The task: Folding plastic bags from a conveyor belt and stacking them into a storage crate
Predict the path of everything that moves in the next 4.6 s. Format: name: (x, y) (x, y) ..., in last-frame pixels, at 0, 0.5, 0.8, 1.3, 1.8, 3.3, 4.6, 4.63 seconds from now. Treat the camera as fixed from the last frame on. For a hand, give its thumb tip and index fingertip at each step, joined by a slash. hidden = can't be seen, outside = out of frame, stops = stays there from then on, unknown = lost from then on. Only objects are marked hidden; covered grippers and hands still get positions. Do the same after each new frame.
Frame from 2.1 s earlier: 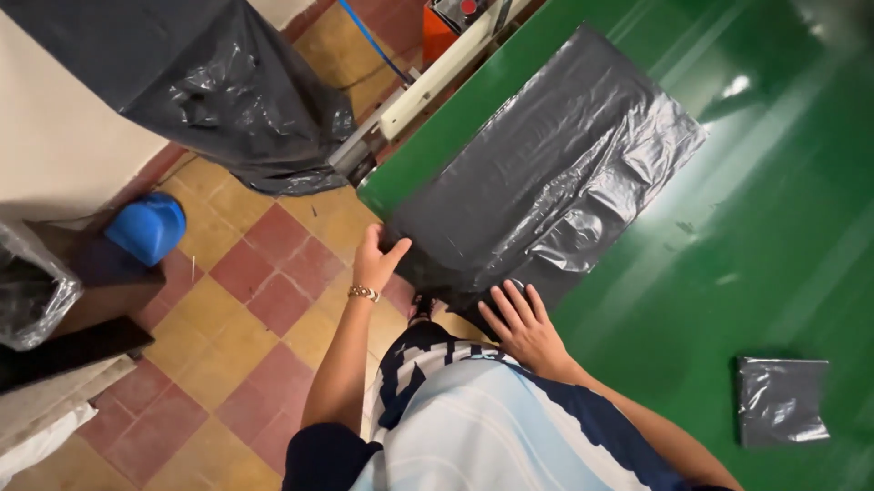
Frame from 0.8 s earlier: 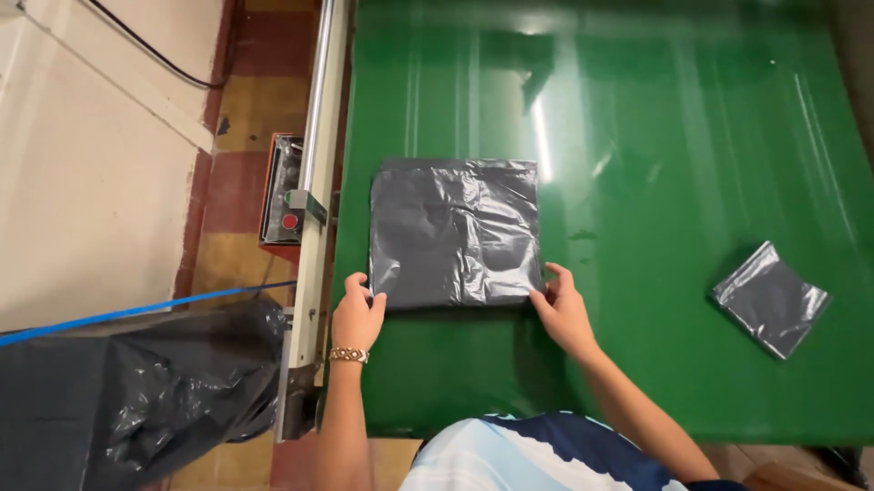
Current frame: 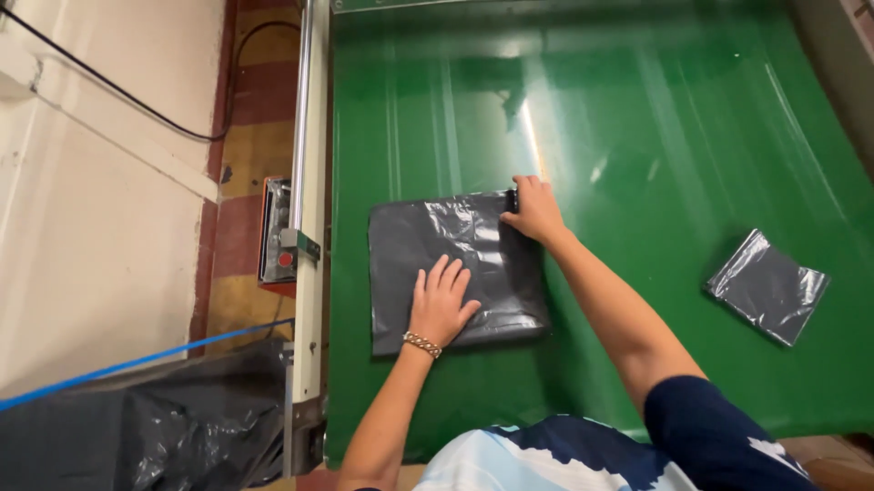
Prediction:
black plastic bag: (457, 270) (454, 275) (451, 302) (453, 306) (470, 323) (782, 310) outside outside
folded black plastic bag: (767, 286) (767, 286) (767, 286) (767, 286) (767, 286) (767, 286) outside outside
left hand: (482, 301)/(467, 271) (381, 253)/(413, 253) (351, 277)/(366, 275) (449, 326)/(426, 284) (430, 384)/(417, 382) (727, 277)/(723, 256) (842, 360)/outside (849, 374)/outside
right hand: (504, 218)/(515, 179) (495, 222)/(496, 202) (520, 322)/(510, 316) (451, 319)/(458, 268) (450, 392)/(433, 354) (779, 316)/(798, 292) outside outside

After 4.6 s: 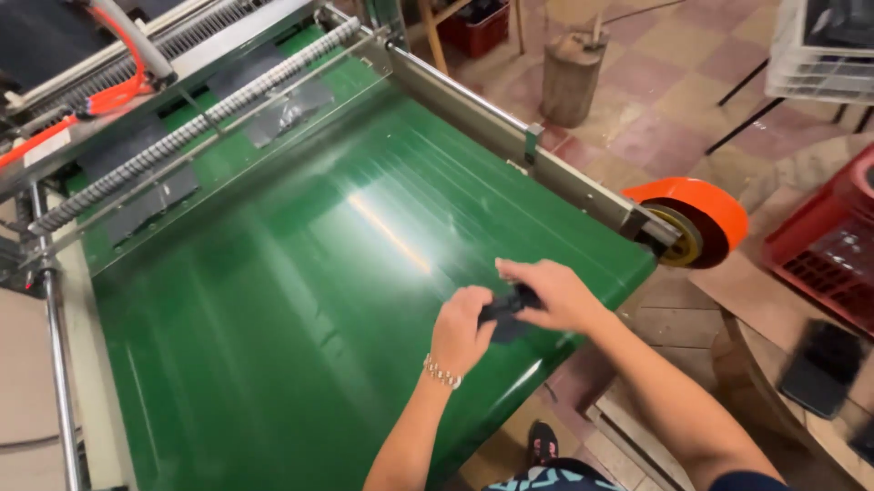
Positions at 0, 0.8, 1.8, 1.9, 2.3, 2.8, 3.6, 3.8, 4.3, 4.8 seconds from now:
black plastic bag: (507, 310) outside outside outside outside outside outside stops
folded black plastic bag: (508, 321) outside hidden hidden hidden hidden hidden hidden hidden hidden
black plastic bag: (280, 98) (280, 98) (280, 98) (280, 98) (280, 98) (280, 98) (280, 98) (280, 98) (464, 307) (484, 308)
left hand: (494, 318)/(491, 299) (713, 482)/(711, 462) outside outside outside outside outside/(614, 459) outside/(560, 474) (531, 445)/(515, 410) (511, 421)/(511, 408)
right hand: (511, 317)/(499, 266) outside outside outside outside outside (663, 424)/(658, 406) (605, 401)/(601, 378) (551, 317)/(581, 292) (579, 343)/(581, 317)

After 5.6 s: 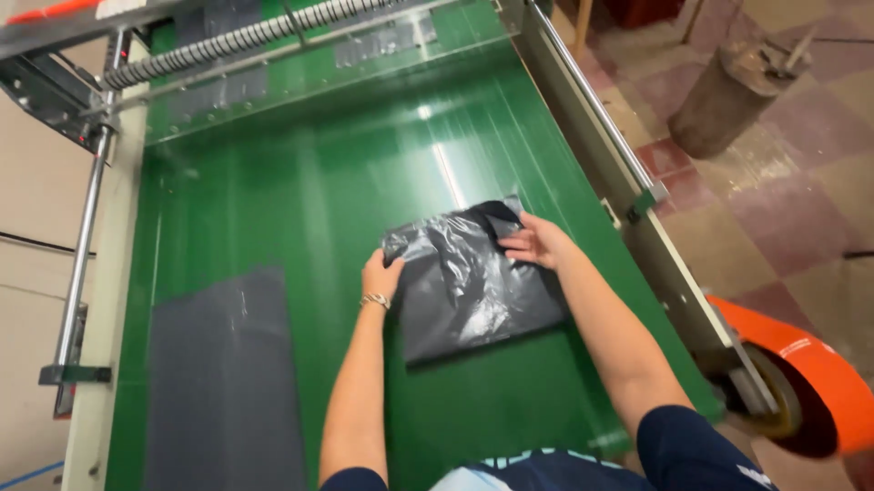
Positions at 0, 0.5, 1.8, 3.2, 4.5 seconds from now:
black plastic bag: (471, 284) (477, 266) (483, 304) (501, 322) (492, 330)
black plastic bag: (223, 389) (223, 389) (223, 389) (223, 389) (271, 370)
left hand: (402, 259)/(392, 257) (403, 255)/(389, 233) (498, 326)/(483, 292) (460, 318)/(449, 327) outside
right hand: (520, 213)/(512, 223) (502, 229)/(507, 192) (453, 312)/(451, 277) (550, 335)/(538, 332) outside

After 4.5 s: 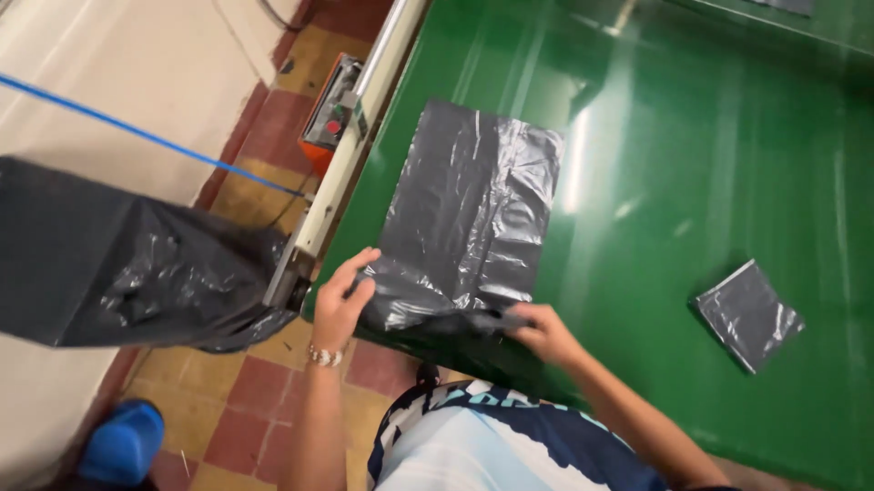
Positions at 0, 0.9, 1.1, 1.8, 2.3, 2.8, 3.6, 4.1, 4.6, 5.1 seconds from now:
black plastic bag: (467, 218) (474, 201) (475, 204) (458, 233) (459, 232) (458, 246) (475, 251) (488, 248) (472, 237) (500, 249)
left hand: (376, 281)/(378, 259) (495, 186)/(490, 152) (504, 196)/(500, 162) (396, 159)/(401, 165) (472, 167)/(477, 166) (464, 190)/(464, 162) (457, 297)/(450, 289) (487, 230)/(475, 233) (492, 231)/(480, 224) (567, 252)/(565, 246)
right hand: (505, 332)/(502, 322) (549, 147)/(574, 134) (541, 151)/(560, 135) (529, 251)/(529, 240) (531, 194)/(540, 191) (522, 185)/(527, 173) (456, 293)/(457, 268) (534, 269)/(525, 266) (520, 263)/(515, 264) (570, 289)/(569, 281)

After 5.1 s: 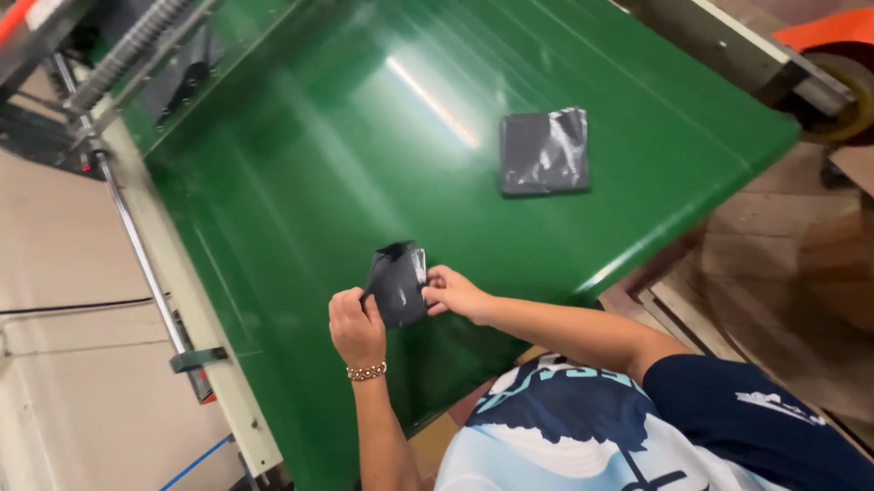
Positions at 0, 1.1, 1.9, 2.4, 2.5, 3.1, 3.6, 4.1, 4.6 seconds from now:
black plastic bag: (545, 151) (544, 152) (733, 250) outside outside hidden hidden hidden hidden
black plastic bag: (399, 282) (543, 146) (741, 241) outside outside outside outside hidden hidden
left hand: (365, 295)/(361, 291) (515, 146)/(490, 147) (707, 220)/(716, 209) (848, 226)/(821, 196) outside outside outside outside outside
right hand: (419, 291)/(424, 276) (576, 141)/(599, 93) (754, 247)/(773, 181) outside outside outside outside outside outside

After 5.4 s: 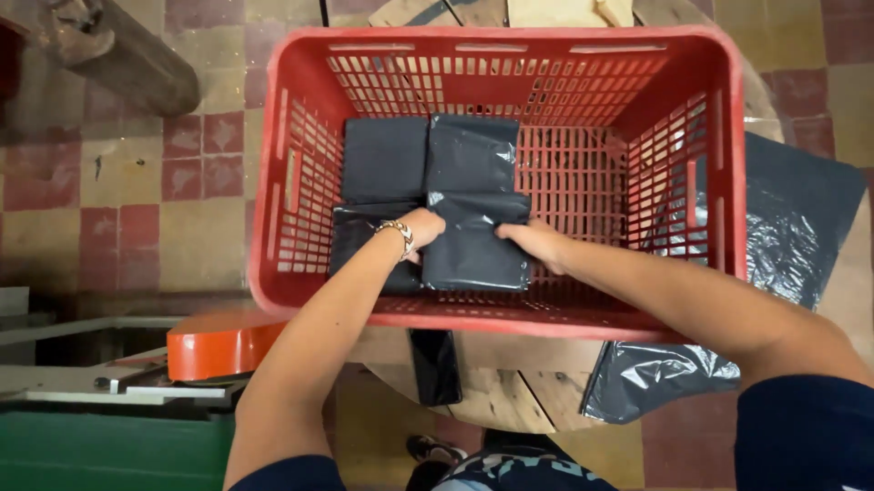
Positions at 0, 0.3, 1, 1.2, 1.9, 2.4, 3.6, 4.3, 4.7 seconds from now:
stack of folded black bags: (477, 243) (472, 254) (464, 253) (457, 236) hidden hidden hidden hidden hidden
left hand: (450, 232)/(441, 226) (436, 237)/(432, 241) (323, 475)/(333, 451) outside outside outside outside outside outside
right hand: (490, 235)/(503, 229) (483, 252)/(505, 247) (447, 304)/(422, 264) (447, 259)/(424, 241) outside/(263, 471) outside outside outside outside

